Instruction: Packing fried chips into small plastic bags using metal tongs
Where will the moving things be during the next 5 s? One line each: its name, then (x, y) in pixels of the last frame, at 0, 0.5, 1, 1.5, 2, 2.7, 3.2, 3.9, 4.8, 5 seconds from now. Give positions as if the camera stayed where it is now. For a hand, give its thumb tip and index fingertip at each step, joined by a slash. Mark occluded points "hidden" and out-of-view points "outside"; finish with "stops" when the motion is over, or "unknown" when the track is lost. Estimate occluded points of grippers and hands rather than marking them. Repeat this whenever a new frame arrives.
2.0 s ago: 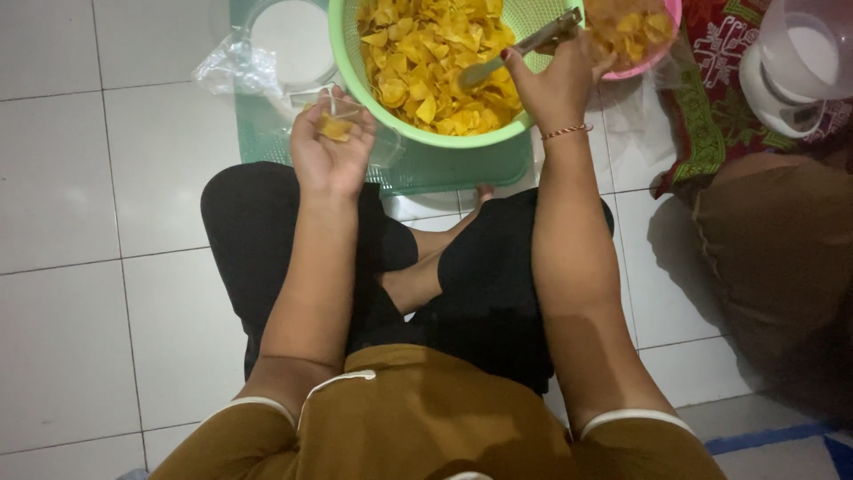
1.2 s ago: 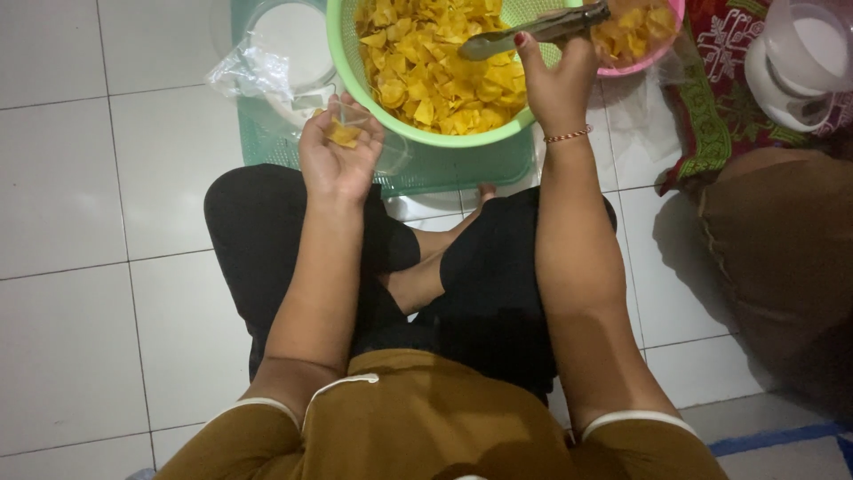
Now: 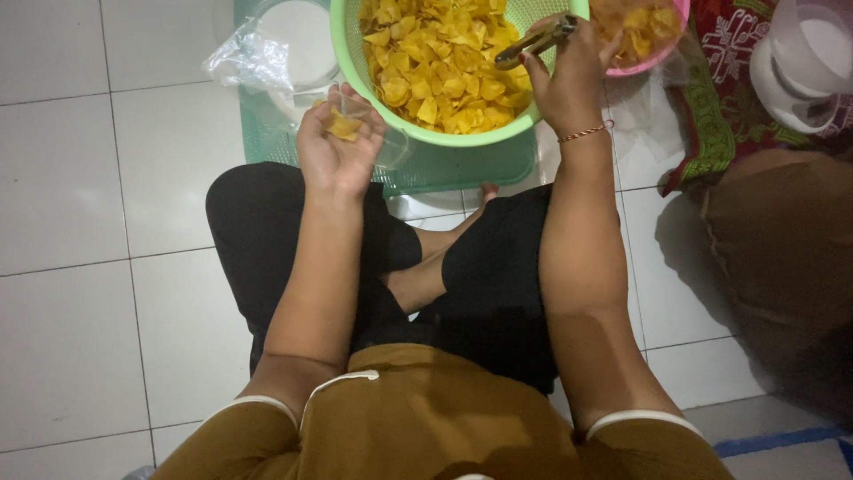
metal tongs: (537, 40) (545, 43) (472, 109) (422, 152) (418, 159) (424, 134) (437, 135) (551, 34) (488, 51) (484, 57)
small clear plastic bag with chips: (313, 105) (315, 109) (314, 112) (323, 114) (319, 114) (304, 115) (324, 111) (341, 130) (350, 130) (353, 130)
left hand: (327, 106)/(336, 85) (325, 106)/(332, 84) (310, 103)/(325, 79) (315, 105)/(327, 80) (322, 99)/(331, 80) (298, 101)/(310, 84) (300, 98)/(325, 81) (318, 110)/(334, 90) (332, 108)/(341, 92) (336, 109)/(346, 88)
right hand: (524, 55)/(535, 30) (545, 52)/(544, 25) (449, 126)/(470, 94) (404, 166)/(417, 148) (402, 173)/(411, 152) (409, 163)/(428, 128) (422, 151)/(437, 131) (543, 31)/(583, 10) (488, 50)/(503, 35) (478, 58)/(518, 21)

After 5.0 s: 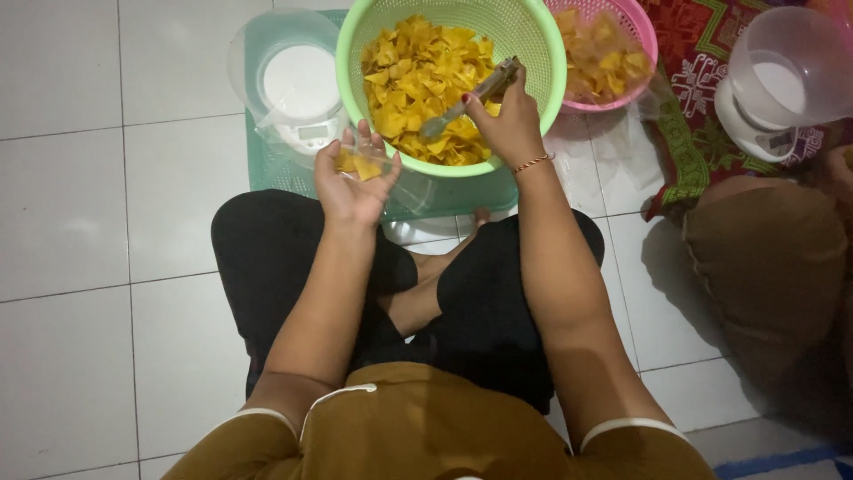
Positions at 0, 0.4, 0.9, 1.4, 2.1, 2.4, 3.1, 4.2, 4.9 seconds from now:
metal tongs: (472, 97) (463, 99) (490, 87) (491, 82) (498, 84) (514, 72) (521, 70) (506, 84) (494, 86)
right hand: (466, 98)/(501, 66) (446, 109)/(492, 72) (471, 90)/(511, 88) (469, 88)/(508, 72) (480, 92)/(505, 82) (496, 80)/(504, 65) (492, 87)/(513, 57) (495, 95)/(513, 79) (478, 99)/(497, 83)

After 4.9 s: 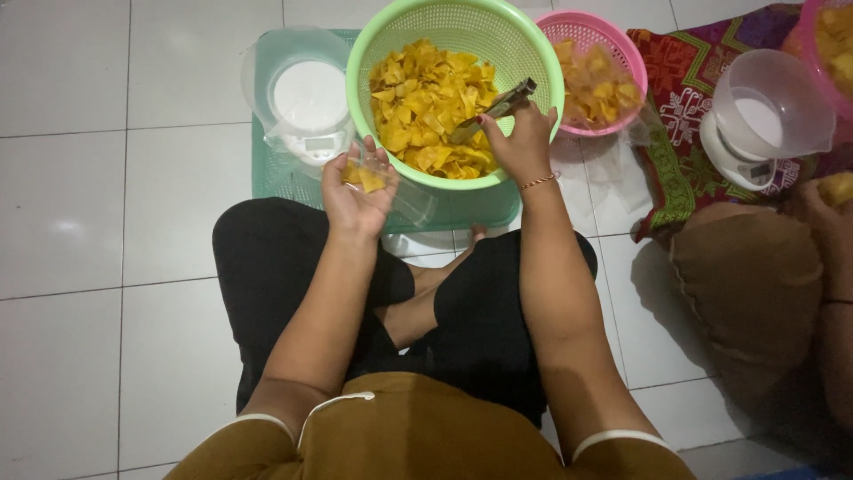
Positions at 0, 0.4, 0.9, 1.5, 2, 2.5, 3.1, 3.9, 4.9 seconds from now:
metal tongs: (496, 109) (501, 107) (494, 109) (489, 113) (494, 106) (494, 108) (496, 109) (482, 109) (476, 111)
right hand: (480, 120)/(498, 107) (484, 113)/(501, 98) (480, 118)/(491, 105) (473, 122)/(501, 106) (476, 118)/(489, 112) (478, 110)/(525, 91) (487, 106)/(522, 104) (477, 107)/(510, 92) (479, 110)/(499, 87)

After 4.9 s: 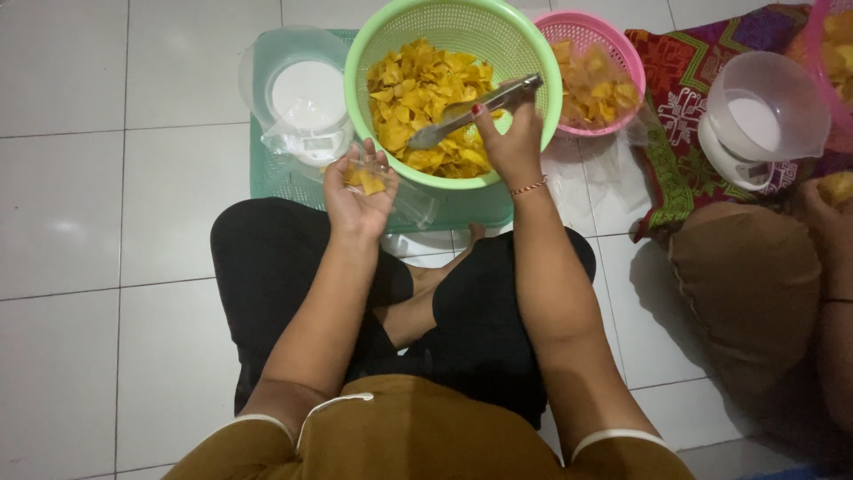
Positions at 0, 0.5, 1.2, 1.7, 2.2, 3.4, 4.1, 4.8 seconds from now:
metal tongs: (476, 111) (453, 125) (475, 110) (457, 125) (453, 125) (525, 104) (474, 127) (514, 144)
left hand: (344, 160)/(352, 145) (345, 161)/(352, 145) (345, 161)/(353, 145) (350, 161)/(356, 143) (348, 160)/(354, 142) (323, 159)/(336, 142) (326, 161)/(338, 143) (318, 160)/(334, 142)
right hand: (479, 110)/(499, 87) (443, 135)/(474, 87) (465, 121)/(495, 87) (442, 140)/(479, 89) (433, 137)/(470, 85) (504, 109)/(521, 93) (447, 138)/(487, 115) (512, 155)/(504, 133)

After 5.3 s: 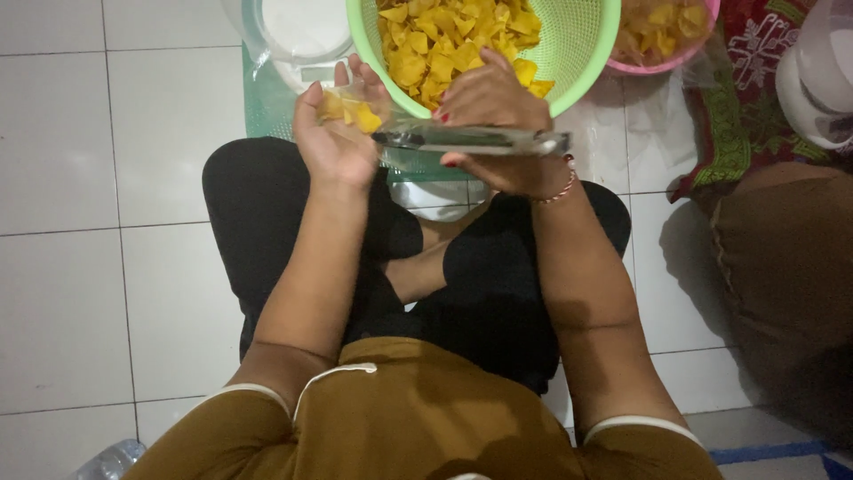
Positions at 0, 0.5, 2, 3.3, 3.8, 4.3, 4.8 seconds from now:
metal tongs: (472, 139) (556, 66) (486, 119) (542, 24) (558, 19) (538, 29) (520, 52)
left hand: (318, 88)/(339, 61) (310, 89)/(323, 66) (307, 93)/(324, 65) (328, 88)/(342, 64) (326, 92)/(338, 68) stops
right hand: (431, 154)/(448, 136) (515, 85)/(545, 42) (449, 151)/(466, 110) (517, 32)/(532, 19) (542, 23)/(555, 13) (507, 38)/(528, 11) (501, 70)/(504, 40)

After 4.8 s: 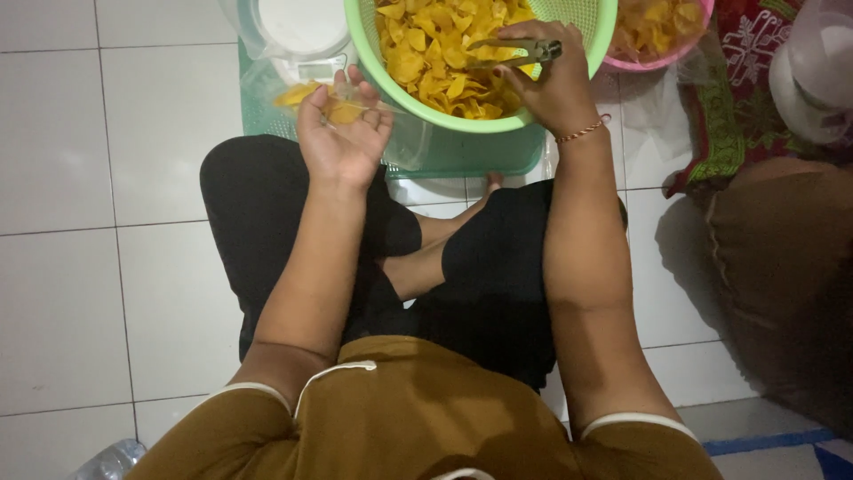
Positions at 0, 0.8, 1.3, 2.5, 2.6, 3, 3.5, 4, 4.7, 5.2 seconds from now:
metal tongs: (517, 52) (557, 56) (442, 126) (471, 119) (477, 114) (547, 58) (494, 55) (528, 33) (500, 41) (575, 23)
left hand: (325, 92)/(337, 72) (311, 94)/(320, 74) (331, 92)/(339, 66) (295, 91)/(317, 70) (289, 94)/(306, 72) (296, 96)/(312, 69) (315, 95)/(345, 67) (313, 93)/(332, 69) (324, 90)/(334, 71) (305, 94)/(324, 70)
right hand: (499, 70)/(502, 40) (539, 78)/(536, 46) (409, 140)/(426, 122) (437, 139)/(452, 114) (447, 134)/(460, 107) (508, 86)/(545, 24) (466, 83)/(493, 30) (497, 47)/outside (476, 61)/(501, 41) (558, 44)/(563, 33)

